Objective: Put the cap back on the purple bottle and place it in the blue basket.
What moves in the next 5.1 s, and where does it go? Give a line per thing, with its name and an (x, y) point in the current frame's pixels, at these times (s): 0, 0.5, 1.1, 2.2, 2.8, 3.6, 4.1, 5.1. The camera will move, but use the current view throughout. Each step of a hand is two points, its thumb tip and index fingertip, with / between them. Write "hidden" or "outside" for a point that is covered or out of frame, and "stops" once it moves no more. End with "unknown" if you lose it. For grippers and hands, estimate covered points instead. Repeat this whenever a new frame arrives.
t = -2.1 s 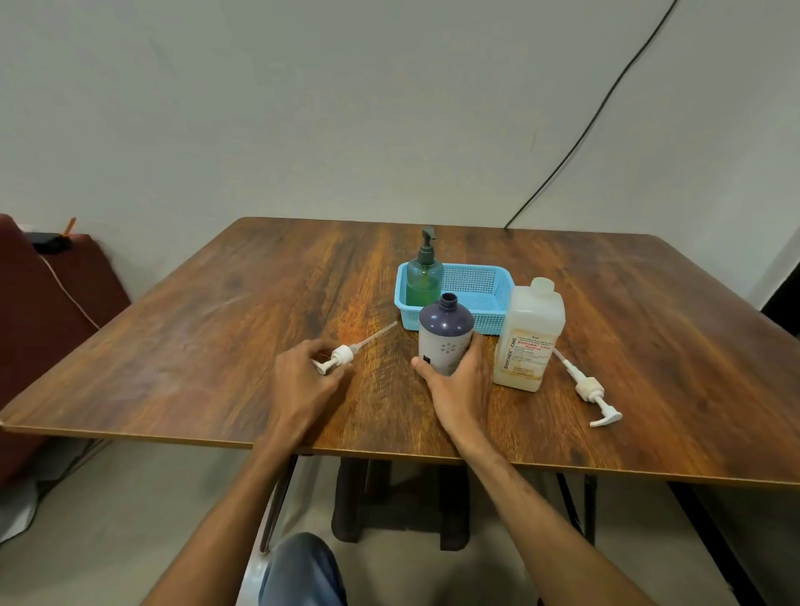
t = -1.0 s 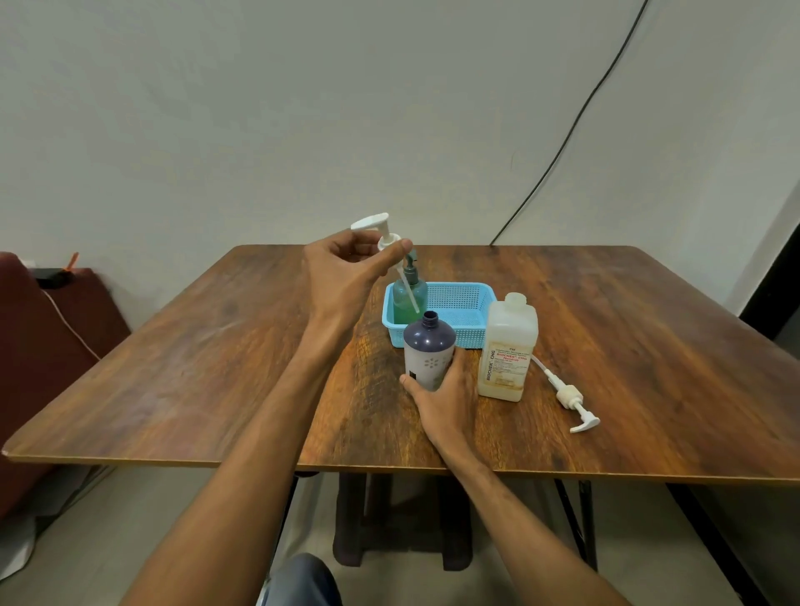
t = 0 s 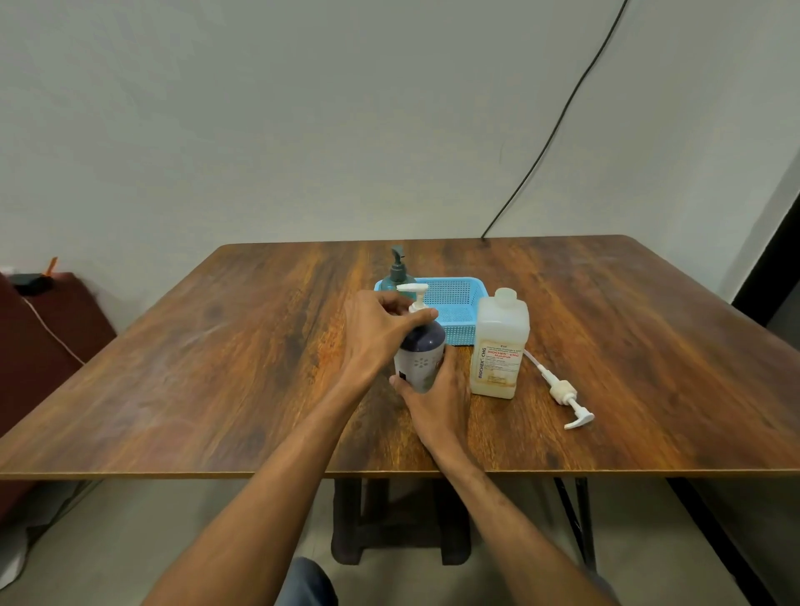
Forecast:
purple bottle: (421, 354) (422, 354) (423, 355) (425, 358) (426, 357) (424, 359) (423, 357) (426, 326)
white pump cap: (418, 304) (418, 307) (420, 308) (418, 310) (419, 310) (417, 313) (417, 308) (425, 276)
left hand: (432, 309)/(419, 309) (420, 317)/(415, 301) (414, 314)/(418, 297) (431, 319)/(411, 299) (427, 317)/(415, 304) (429, 320)/(419, 303) (426, 319)/(424, 301) (448, 332)/(414, 283)
right hand: (388, 376)/(440, 340) (389, 376)/(439, 340) (388, 376)/(438, 339) (390, 375)/(435, 341) (392, 377)/(437, 342) (390, 376)/(433, 342) (388, 376)/(433, 342) (415, 405)/(446, 362)

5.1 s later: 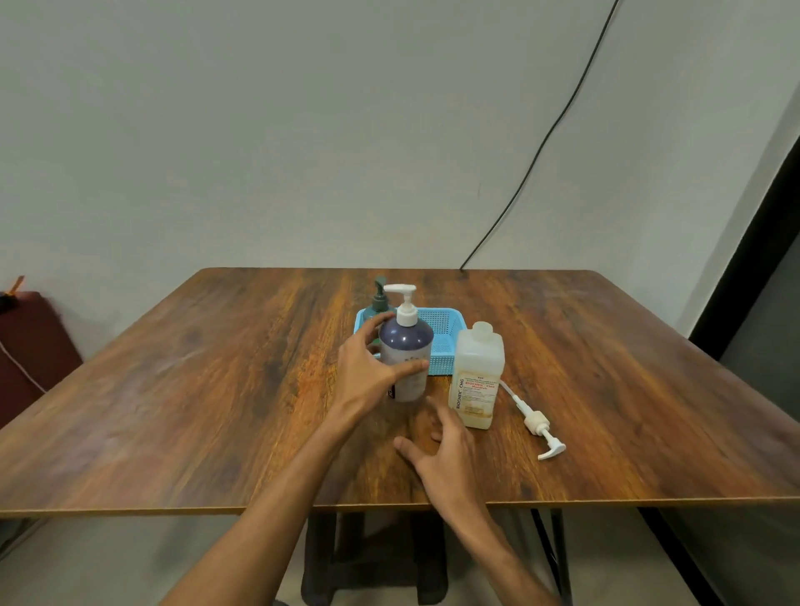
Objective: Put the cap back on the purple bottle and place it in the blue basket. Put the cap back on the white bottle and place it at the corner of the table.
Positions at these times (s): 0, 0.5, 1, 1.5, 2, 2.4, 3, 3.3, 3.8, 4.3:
purple bottle: (406, 356) (434, 304) (439, 322) (438, 326) (426, 284) stops
white pump cap: (406, 309) (435, 263) (439, 288) (438, 293) (429, 258) stops
blue plastic basket: (438, 341) (438, 341) (438, 341) (438, 341) (438, 341) (438, 341) (411, 313) (411, 299) stops
left hand: (427, 363)/(396, 316) (453, 312)/(422, 272) (456, 333)/(428, 297) (454, 339)/(422, 298) (377, 292)/(379, 285) (359, 329)/(345, 314) (359, 322)/(360, 322) (363, 305)/(364, 305) (360, 296)/(353, 286) (412, 337)/(409, 302)
right hand: (394, 436)/(425, 393) (386, 422)/(398, 394) (383, 417)/(390, 394) (384, 415)/(391, 392) (451, 294)/(449, 282) (465, 327)/(469, 323) (460, 326)/(459, 321) (455, 310)/(454, 306) (457, 295)/(462, 289) (511, 323)/(508, 310)

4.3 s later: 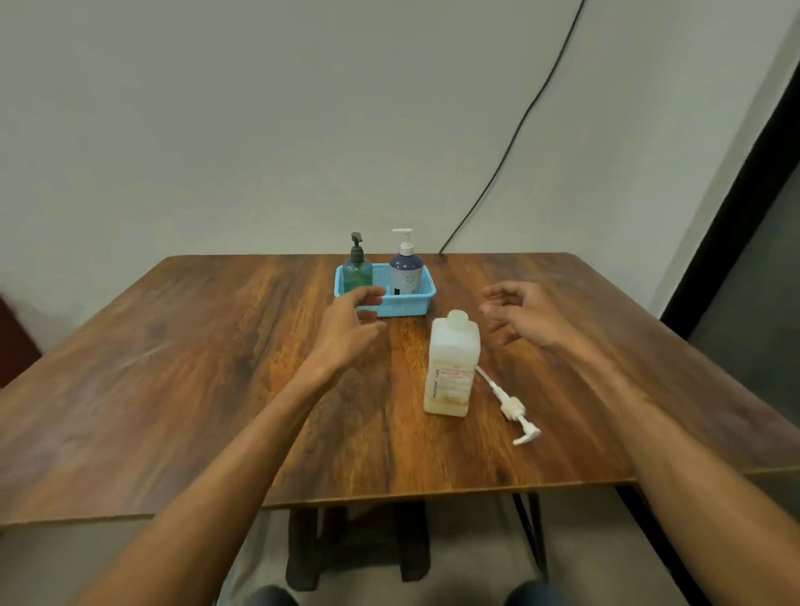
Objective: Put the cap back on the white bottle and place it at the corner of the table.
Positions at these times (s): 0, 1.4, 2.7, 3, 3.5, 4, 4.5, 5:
white rectangular bottle: (451, 365) (359, 319) (373, 333) (380, 341) (387, 352) (389, 355) stops
white pump cap with cream collar: (512, 407) (484, 282) (390, 288) (394, 289) (394, 297) stops
left hand: (385, 326)/(381, 290) (371, 342)/(342, 286) (380, 351)/(353, 293) (390, 357)/(360, 298) (396, 367)/(367, 310) (398, 369)/(371, 311) stops
right hand: (485, 310)/(482, 296) (479, 295)/(473, 268) (373, 317)/(371, 258) (388, 314)/(398, 263) (383, 320)/(389, 294) (374, 319)/(392, 290) (381, 321)/(399, 294) (378, 322)/(401, 301)

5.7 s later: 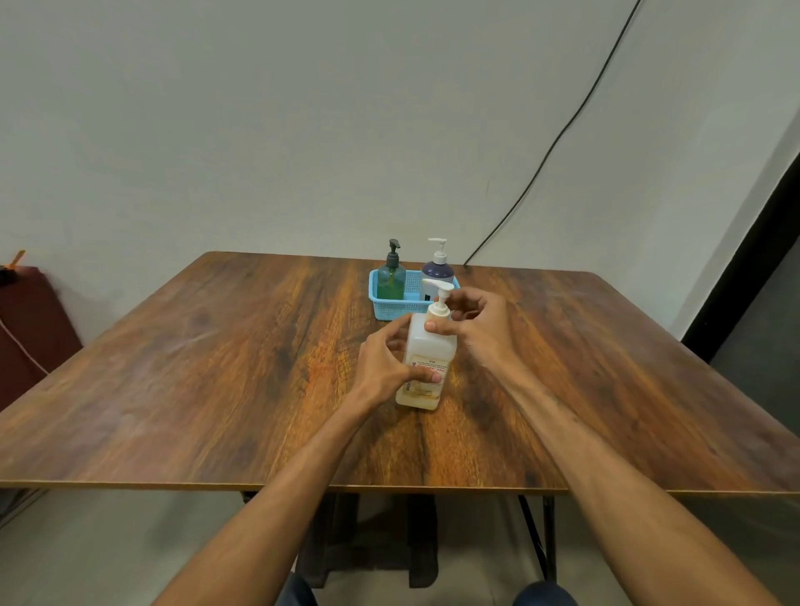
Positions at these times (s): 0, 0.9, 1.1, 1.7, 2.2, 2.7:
white rectangular bottle: (426, 359) (422, 361) (427, 343) (496, 199) (599, 204) (593, 252)
white pump cap with cream collar: (439, 305) (428, 310) (431, 297) (501, 165) (600, 179) (592, 237)
left hand: (439, 375)/(412, 316) (424, 394)/(415, 343) (424, 370)/(414, 323) (501, 217)/(481, 190) (606, 220)/(585, 198) (596, 268)/(580, 251)
right hand: (426, 321)/(438, 300) (425, 396)/(438, 343) (426, 371)/(438, 325) (490, 208)/(506, 187) (603, 216)/(603, 193) (593, 260)/(594, 235)

